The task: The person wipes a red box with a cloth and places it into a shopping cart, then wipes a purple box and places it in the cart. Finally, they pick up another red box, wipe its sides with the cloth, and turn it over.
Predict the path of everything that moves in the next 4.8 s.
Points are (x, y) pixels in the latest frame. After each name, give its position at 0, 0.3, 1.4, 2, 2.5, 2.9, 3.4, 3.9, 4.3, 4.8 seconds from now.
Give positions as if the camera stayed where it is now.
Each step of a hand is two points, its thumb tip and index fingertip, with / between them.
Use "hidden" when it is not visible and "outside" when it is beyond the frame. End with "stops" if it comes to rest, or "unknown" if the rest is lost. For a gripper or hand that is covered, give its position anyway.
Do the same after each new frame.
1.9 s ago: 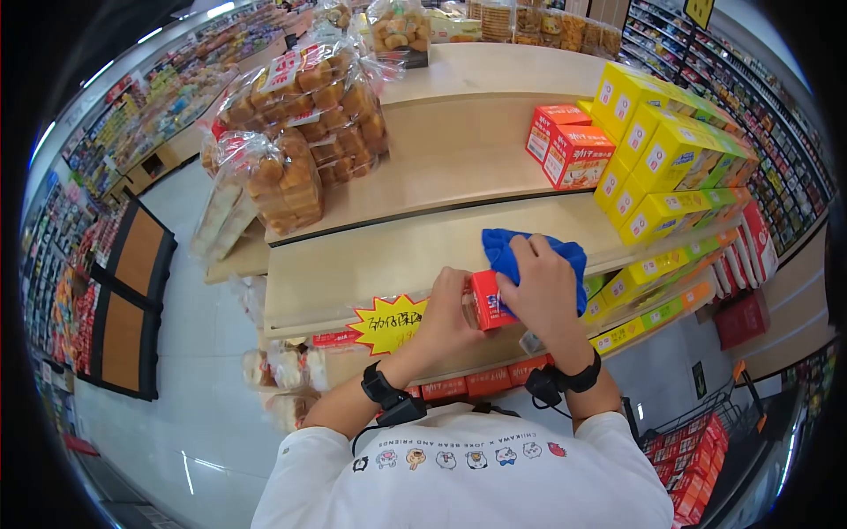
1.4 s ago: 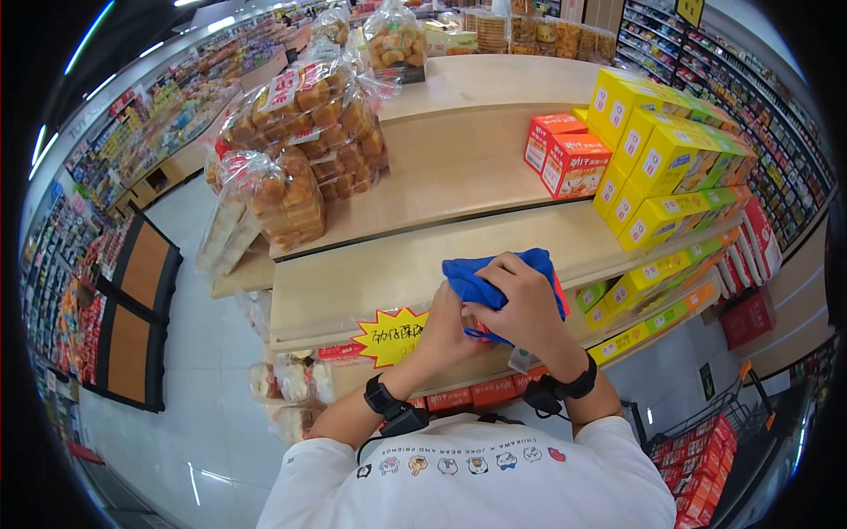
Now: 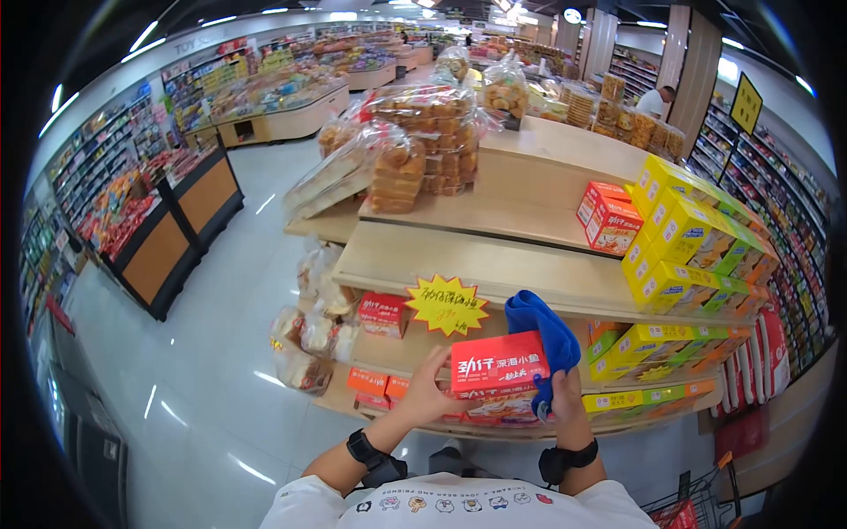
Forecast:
red snack box: (499, 374) (450, 407) (426, 434) (437, 483) (461, 475) (469, 467) (460, 479) (461, 464) (477, 448) (453, 481)
blue cloth: (545, 337) (512, 396) (490, 460) (455, 490) (530, 437) (536, 446) (543, 463) (544, 470) (493, 509) (514, 481)
left hand: (478, 401)/(467, 349) (433, 440)/(415, 385) (442, 476)/(390, 444) (465, 498)/(437, 458) (443, 508)/(413, 476) (450, 508)/(420, 467) (434, 518)/(406, 463) (417, 488)/(424, 446) (435, 490)/(449, 447) (468, 504)/(440, 445)
right hand: (557, 372)/(546, 328) (494, 439)/(505, 388) (491, 453)/(485, 431) (451, 520)/(441, 493) (548, 446)/(523, 428) (553, 460)/(535, 434) (543, 494)/(537, 449) (566, 489)/(538, 454) (505, 489)/(493, 458) (471, 498)/(510, 459)

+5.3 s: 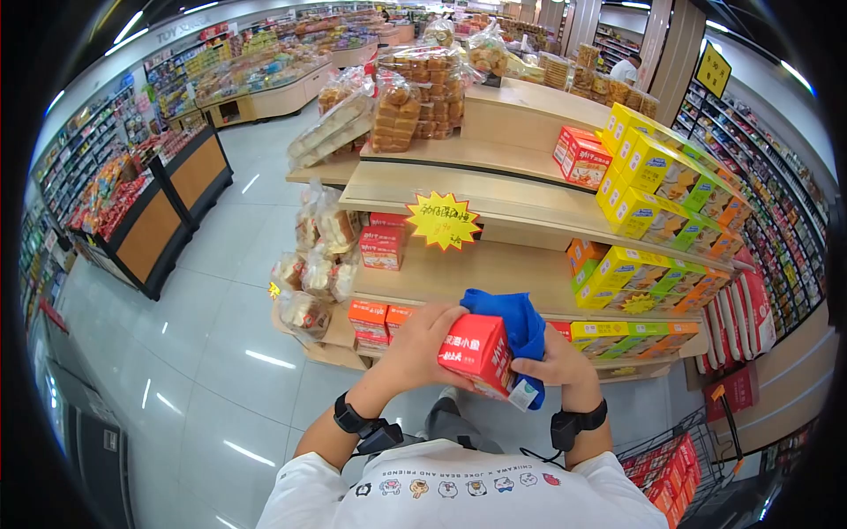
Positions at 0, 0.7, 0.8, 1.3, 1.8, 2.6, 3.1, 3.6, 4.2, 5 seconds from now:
red snack box: (475, 352) (515, 377) (517, 375) (500, 353) (508, 343) (648, 373) (684, 472) (690, 516) outside outside
blue cloth: (516, 331) (520, 319) (505, 315) (531, 306) (550, 310) (660, 394) (668, 501) outside outside outside
left hand: (470, 384)/(463, 310) (495, 377)/(490, 319) (496, 368)/(484, 317) (482, 351)/(448, 310) (500, 371)/(467, 311) (634, 381)/(645, 347) (684, 466)/(693, 452) (690, 513)/(697, 507) outside outside
right hand: (508, 370)/(501, 318) (545, 326)/(508, 325) (546, 333)/(510, 329) (556, 329)/(517, 317) (578, 327)/(538, 314) (674, 389)/(657, 378) (681, 502)/(678, 494) outside outside outside

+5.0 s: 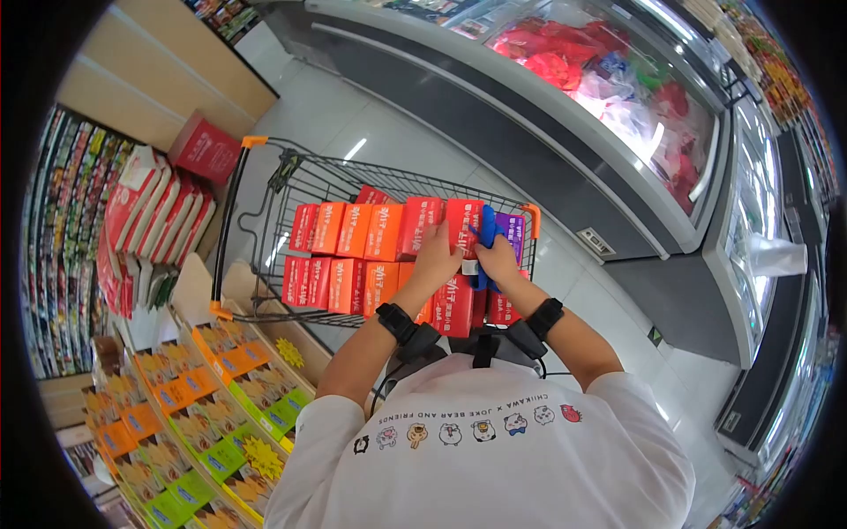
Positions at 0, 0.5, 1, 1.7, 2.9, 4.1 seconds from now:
blue cloth: (486, 235) (433, 255) outside outside outside outside
left hand: (458, 248)/(444, 221) (394, 308)/(386, 286) outside unknown
right hand: (476, 245)/(485, 230) (443, 238)/(441, 213) outside unknown

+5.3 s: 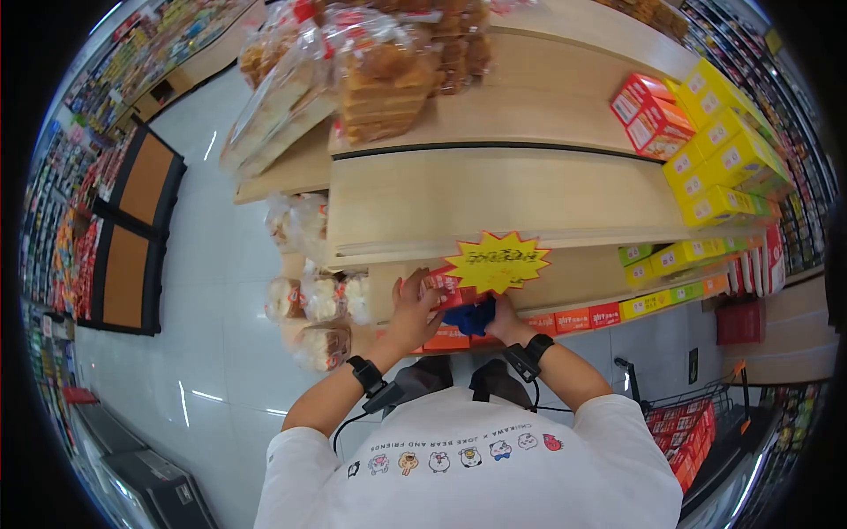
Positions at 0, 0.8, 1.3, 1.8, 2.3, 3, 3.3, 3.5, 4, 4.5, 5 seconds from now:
blue cloth: (470, 315) (641, 290) (705, 253) (649, 249) (669, 235) (678, 233) (683, 246) (697, 251) (660, 309) (661, 314) (687, 303)
red snack box: (453, 290) (613, 304) (660, 252) (625, 253) (617, 241) (635, 247) (642, 252) (655, 241) (648, 248) (644, 248) (643, 253)
left hand: (439, 313)/(439, 287) (594, 340)/(598, 294) (634, 286)/(637, 229) (603, 271)/(612, 234) (611, 272)/(606, 220) (613, 278)/(608, 226) (626, 286)/(621, 232) (648, 289)/(638, 222) (626, 304)/(608, 240) (616, 307)/(591, 240) (612, 311)/(596, 251)
right hand: (490, 288)/(478, 286) (647, 290)/(641, 285) (698, 268)/(707, 247) (623, 290)/(623, 270) (640, 257)/(654, 253) (677, 246)/(673, 229) (692, 261)/(678, 238) (703, 269)/(688, 240) (698, 266)/(663, 245) (697, 262)/(667, 243) (717, 268)/(694, 240)

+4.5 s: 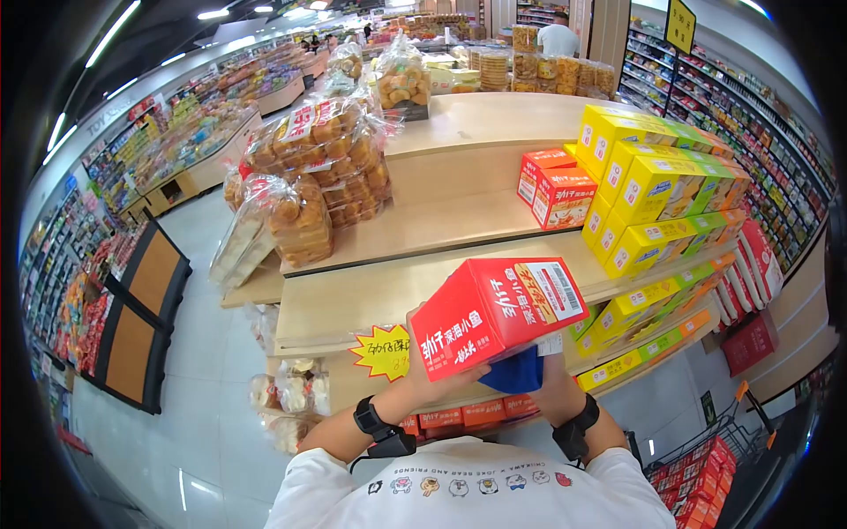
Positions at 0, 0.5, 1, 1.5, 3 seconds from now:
blue cloth: (513, 370) (540, 355) (507, 391) (514, 319) (488, 281)
red snack box: (495, 315) (490, 319) (496, 304) (434, 309) (475, 357)
left hand: (482, 373)/(445, 319) (476, 377)/(451, 327) (467, 369)/(463, 324) (375, 326)/(437, 293) (456, 383)/(465, 291)
right hand: (547, 312)/(507, 304) (569, 311)/(536, 293) (488, 374)/(494, 335) (472, 353)/(509, 286) (524, 322)/(493, 314)

